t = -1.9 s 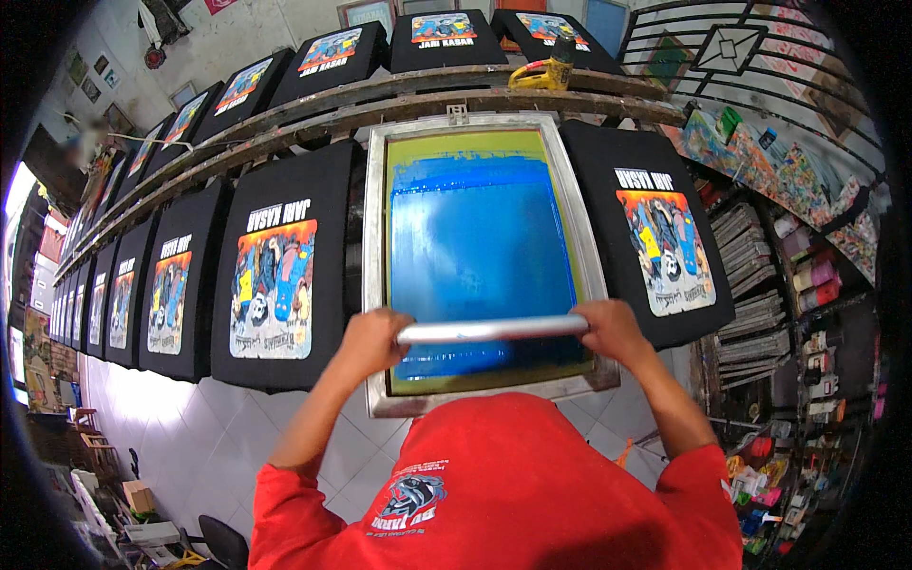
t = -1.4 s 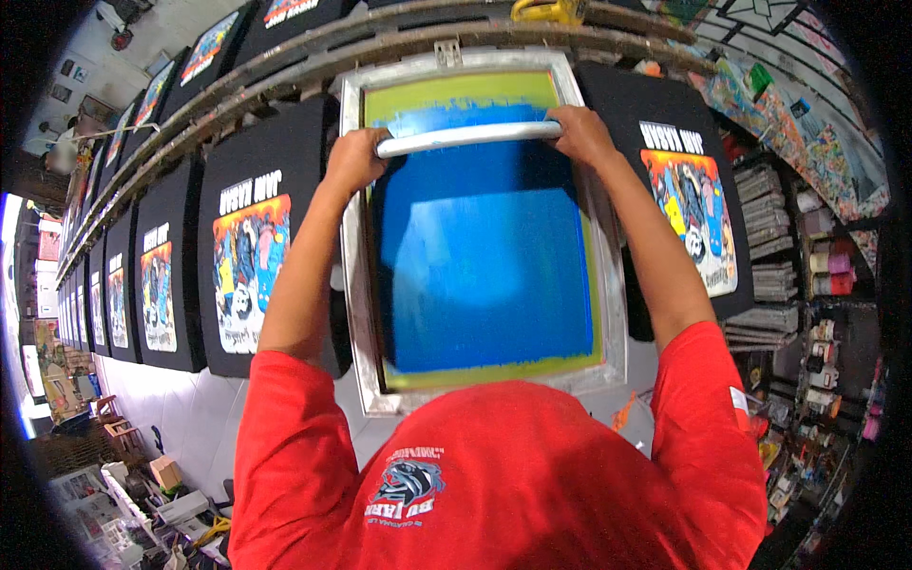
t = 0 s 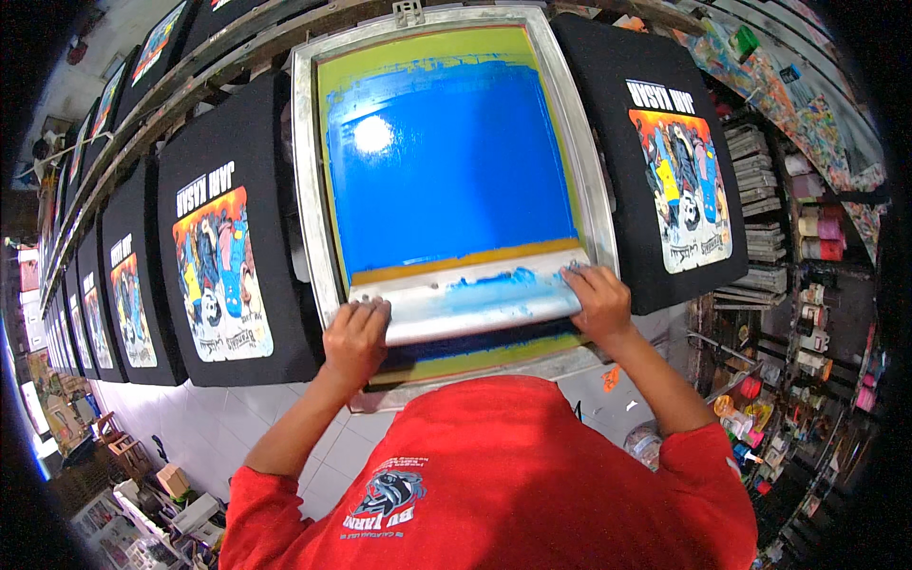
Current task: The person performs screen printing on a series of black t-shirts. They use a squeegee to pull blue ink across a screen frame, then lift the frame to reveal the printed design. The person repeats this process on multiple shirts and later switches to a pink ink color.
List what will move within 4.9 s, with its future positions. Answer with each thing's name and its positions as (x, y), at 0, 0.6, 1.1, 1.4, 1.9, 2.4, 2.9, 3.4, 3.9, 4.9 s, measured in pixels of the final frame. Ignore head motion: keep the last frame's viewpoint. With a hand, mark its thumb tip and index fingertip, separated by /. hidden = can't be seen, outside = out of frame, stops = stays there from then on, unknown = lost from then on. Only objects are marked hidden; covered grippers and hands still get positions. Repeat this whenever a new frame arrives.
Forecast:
aluminium screen printing frame with blue ink: (450, 192) (450, 192) (450, 192) (450, 192) (450, 192) (450, 192) (450, 192) (458, 203) (578, 216) (656, 179)
metal squeegee with orange blade: (470, 296) (439, 122) (482, 350) (472, 301) (438, 103) (450, 176) (478, 310) (683, 292) stops
left hand: (378, 318)/(385, 304) (334, 169)/(338, 146) (400, 394)/(400, 378) (377, 327)/(385, 308) (341, 134)/(345, 109) (343, 241)/(350, 207) (425, 402)/(407, 373) (322, 325)/(333, 337) (445, 372)/(442, 366) (616, 302)/(593, 313)
right hand: (580, 297)/(566, 271) (561, 131)/(557, 115) (584, 362)/(579, 345) (580, 299)/(570, 272) (546, 95)/(534, 80) (584, 192)/(572, 172) (565, 366)/(572, 342) (613, 292)/(614, 289) (707, 320)/(696, 322) (753, 261)/(745, 259)

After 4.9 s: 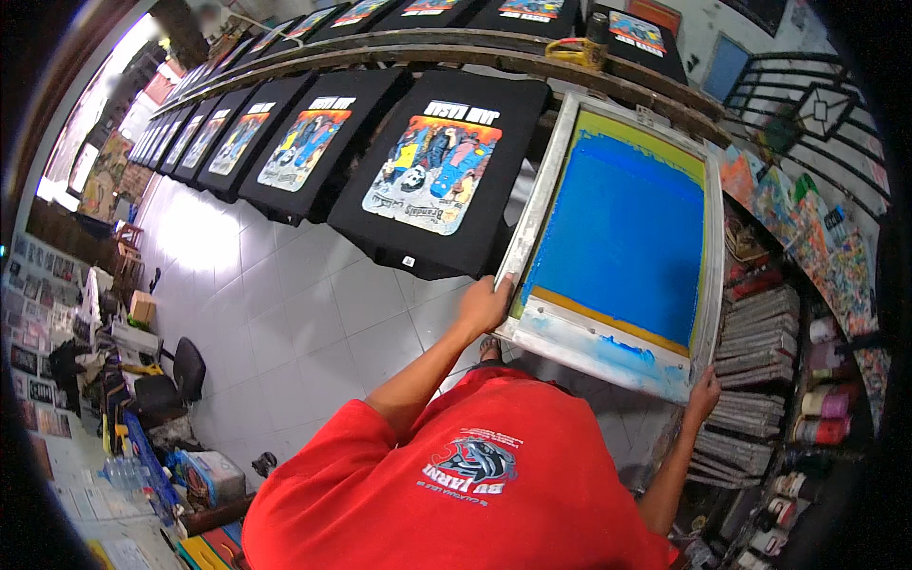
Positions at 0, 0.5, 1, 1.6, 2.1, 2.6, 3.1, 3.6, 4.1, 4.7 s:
metal squeegee with orange blade: (601, 346) (601, 346) (601, 346) (601, 346) (597, 332) (622, 315) (649, 153) (617, 303) (641, 256) (636, 246)
left hand: (509, 275)/(496, 290) (510, 268)/(496, 288) (510, 261)/(498, 279) (511, 269)/(505, 283) (494, 270)/(494, 275) (558, 307)/(570, 278) (595, 134)/(597, 126) (548, 289)/(557, 274) (562, 232)/(575, 222) (561, 235)/(570, 228)
right hand: (711, 364)/(707, 371) (713, 357)/(709, 362) (711, 351)/(705, 356) (709, 357)/(698, 363) (651, 387)/(664, 361) (681, 351)/(687, 330) (698, 179)/(700, 171) (685, 343)/(684, 326) (698, 289)/(700, 279) (691, 293)/(687, 276)

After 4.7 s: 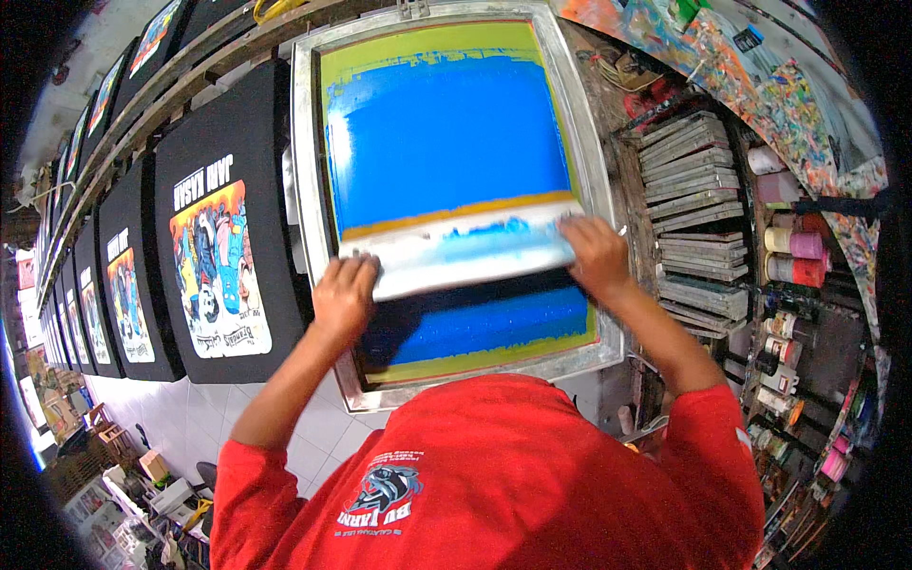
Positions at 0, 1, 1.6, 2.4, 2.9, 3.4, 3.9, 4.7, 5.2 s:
aluminium screen printing frame with blue ink: (453, 197) (453, 197) (453, 197) (453, 197) (453, 197) (459, 199) (489, 234) (515, 541) outside
metal squeegee with orange blade: (463, 249) (481, 360) (450, 128) (461, 160) (486, 371) (388, 451) stops
left hand: (366, 278)/(371, 264) (392, 379)/(396, 365) (347, 156)/(354, 138) (337, 197)/(340, 168) (420, 399)/(408, 377) (342, 336)/(352, 343) (330, 363)/(336, 363) (407, 495)/(401, 466) (380, 544)/(378, 521)
right hand: (577, 243)/(562, 225) (587, 353)/(577, 328) (548, 120)/(540, 101) (577, 157)/(574, 130) (565, 363)/(575, 337) (615, 284)/(607, 282) (663, 349)/(653, 336) outside outside

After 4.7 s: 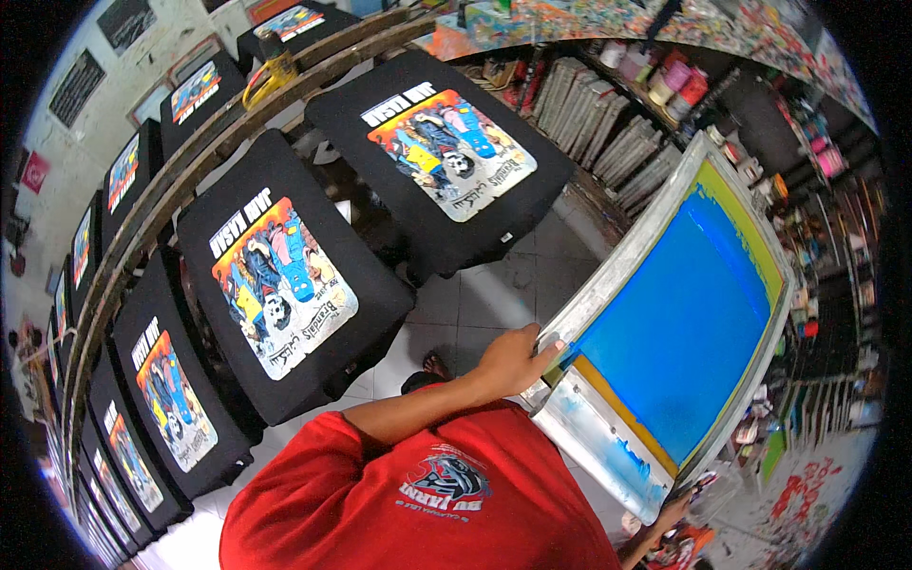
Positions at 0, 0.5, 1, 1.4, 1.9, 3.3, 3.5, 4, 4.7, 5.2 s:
aluminium screen printing frame with blue ink: (673, 325) (672, 478) outside outside outside outside outside outside (773, 515) (787, 495)
left hand: (559, 345)/(534, 345) (573, 476)/(552, 463) (557, 554)/(540, 536) (472, 564)/(464, 544) outside/(423, 557) (653, 569)/(637, 563) (665, 560)/(652, 553) (717, 537)/(703, 534) (760, 477)/(749, 471) (777, 462)/(766, 459)
right hand: (683, 490)/(695, 486) outside outside outside outside outside outside outside outside (735, 567)/(721, 569)

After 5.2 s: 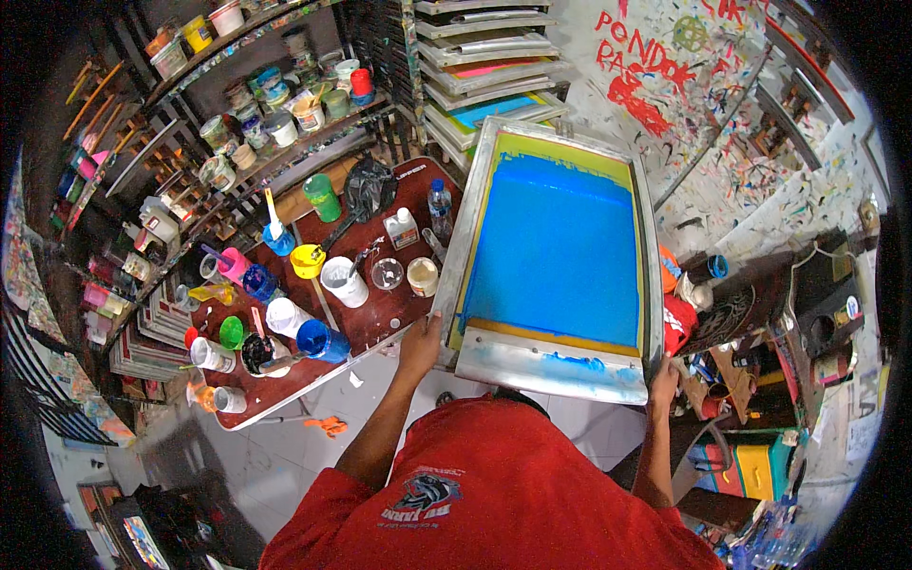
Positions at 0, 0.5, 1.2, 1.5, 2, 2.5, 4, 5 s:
aluminium screen printing frame with blue ink: (553, 254) (554, 212) (543, 191) (532, 183) (509, 160) (510, 153) (526, 135) (516, 117)
left hand: (438, 314)/(433, 328) (447, 283)/(443, 289) (443, 259)/(444, 267) (437, 250)/(435, 256) (434, 227)/(431, 235) (439, 221)/(436, 230) (462, 197)/(462, 209) (460, 165)/(459, 173)
right hand: (667, 351)/(658, 368) (662, 291)/(653, 303) (654, 266)/(645, 275) (645, 245)/(638, 257) (633, 210)/(630, 223) (629, 197)/(626, 209) (637, 176)/(634, 184) (607, 136)/(607, 144)

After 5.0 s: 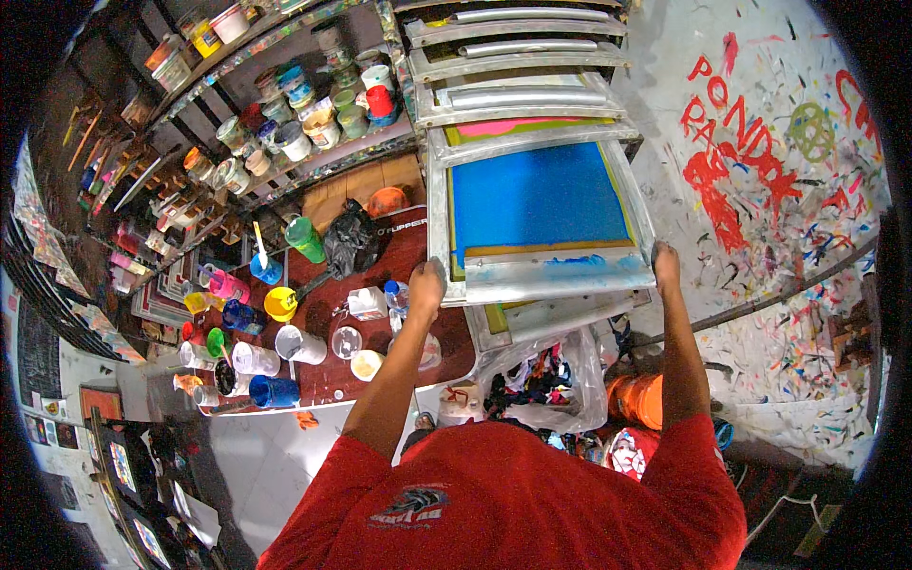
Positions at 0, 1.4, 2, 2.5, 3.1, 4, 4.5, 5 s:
aluminium screen printing frame with blue ink: (536, 197) (536, 169) (538, 168) (541, 195) (535, 255) (522, 434) (520, 512) (511, 489)
metal squeegee with orange blade: (556, 271) (556, 271) (556, 271) (556, 271) (556, 271) (556, 271) (556, 271) (483, 502)
left hand: (433, 262)/(436, 264) (444, 211)/(448, 220) (441, 206)/(448, 217) (439, 254)/(442, 267) (416, 335)/(425, 337) (379, 456)/(393, 449) (382, 487)/(389, 471) (367, 490)/(373, 477)
right hand: (659, 242)/(656, 249) (644, 191)/(639, 197) (641, 190)/(638, 197) (657, 234)/(653, 241) (662, 334)/(658, 337) (602, 535)/(592, 534) outside outside

